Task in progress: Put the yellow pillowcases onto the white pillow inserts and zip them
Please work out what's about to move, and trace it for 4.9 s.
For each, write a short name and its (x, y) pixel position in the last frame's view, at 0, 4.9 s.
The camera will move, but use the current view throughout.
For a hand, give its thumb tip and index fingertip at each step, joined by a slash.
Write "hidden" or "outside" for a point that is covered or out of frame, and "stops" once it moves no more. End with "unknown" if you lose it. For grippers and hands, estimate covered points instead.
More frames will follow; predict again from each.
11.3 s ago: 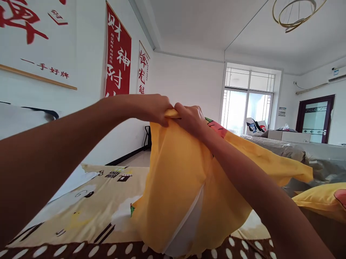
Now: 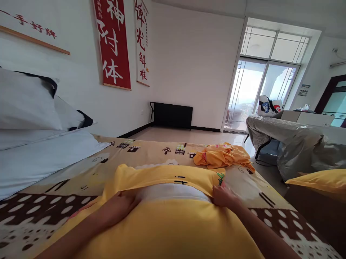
yellow pillowcase with carrot print: (168, 214) (167, 191)
right hand: (218, 198)/(217, 193) (227, 178)/(221, 174)

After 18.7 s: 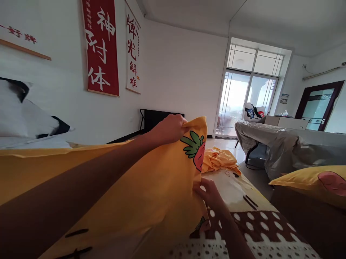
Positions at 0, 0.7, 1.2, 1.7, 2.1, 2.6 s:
yellow pillowcase with carrot print: (132, 205) (143, 203) (146, 200) (148, 202) (145, 198) (144, 203)
left hand: (190, 132)/(183, 136) (207, 136)/(196, 140) (207, 134)/(197, 140) (218, 142)/(204, 146) (209, 134)/(198, 140) (214, 140)/(205, 144)
right hand: (193, 188)/(192, 191) (188, 190)/(188, 186) (195, 190)/(195, 191) (181, 199)/(178, 192) (190, 191)/(188, 184) (186, 192)/(183, 188)

